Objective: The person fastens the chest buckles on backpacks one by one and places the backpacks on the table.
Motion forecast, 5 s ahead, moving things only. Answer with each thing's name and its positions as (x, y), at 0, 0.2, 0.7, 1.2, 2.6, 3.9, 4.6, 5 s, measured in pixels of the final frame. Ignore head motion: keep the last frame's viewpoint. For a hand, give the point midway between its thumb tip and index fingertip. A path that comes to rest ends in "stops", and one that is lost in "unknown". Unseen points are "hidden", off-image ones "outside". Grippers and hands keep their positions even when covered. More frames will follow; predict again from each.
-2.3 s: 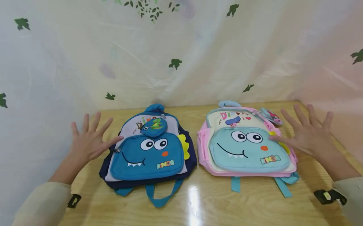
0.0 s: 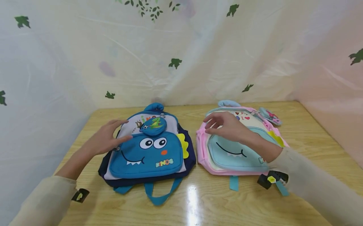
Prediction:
blue dinosaur backpack: (147, 148) (147, 148) (147, 148) (147, 148) (147, 149) (155, 141) (158, 137) (160, 134)
left hand: (131, 129) (129, 130) (128, 131) (124, 135) (127, 143) (132, 139) (135, 138) (138, 138)
right hand: (206, 127) (201, 130) (192, 132) (182, 131) (181, 134) (183, 115) (185, 110) (185, 105)

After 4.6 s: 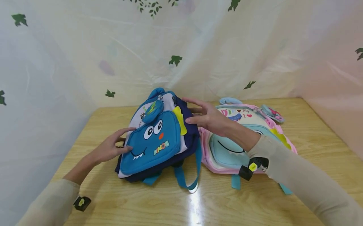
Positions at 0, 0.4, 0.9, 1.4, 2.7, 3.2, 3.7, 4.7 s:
blue dinosaur backpack: (158, 136) (161, 133) (167, 127) (172, 128) (148, 133) (135, 134) (125, 135) (141, 141)
left hand: (135, 137) (139, 136) (144, 131) (154, 110) (137, 89) (120, 96) (104, 99) (110, 119)
right hand: (186, 109) (185, 104) (189, 97) (191, 90) (165, 93) (187, 112) (183, 132) (186, 134)

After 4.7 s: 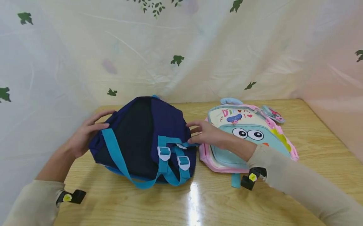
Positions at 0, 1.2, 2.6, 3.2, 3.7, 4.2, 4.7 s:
blue dinosaur backpack: (143, 139) (150, 142) stops
left hand: (112, 118) (122, 131) (142, 135) (156, 145) (159, 154) (153, 146) (153, 145)
right hand: (187, 134) (183, 125) (175, 136) (175, 134) (173, 137) (169, 140) (162, 148)

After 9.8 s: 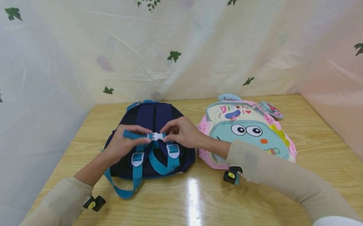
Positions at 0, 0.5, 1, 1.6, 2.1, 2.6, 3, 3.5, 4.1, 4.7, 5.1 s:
left hand: (151, 135) (152, 136) (153, 136) (154, 137) (150, 138) (141, 133) (147, 128) (174, 133) (194, 130) (202, 127) (204, 126)
right hand: (163, 137) (164, 137) (163, 138) (164, 138) (165, 142) (179, 136) (193, 132) (211, 129) (231, 125) (255, 122) (268, 122)

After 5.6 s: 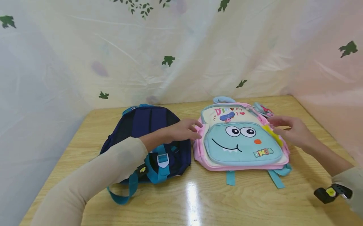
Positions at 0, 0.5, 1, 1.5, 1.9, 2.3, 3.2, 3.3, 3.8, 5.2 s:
pink and mint dinosaur backpack: (240, 136) (240, 136) (243, 135) (243, 134) (243, 134) (247, 130) (253, 125) (255, 122) (261, 115) (254, 117)
left hand: (203, 132) (203, 134) (208, 134) (209, 135) (209, 135) (210, 135) (215, 136) (217, 136) (227, 136) (240, 97)
right hand: (270, 125) (272, 128) (274, 127) (272, 127) (273, 124) (278, 115) (288, 97) (290, 92) (293, 76) (260, 82)

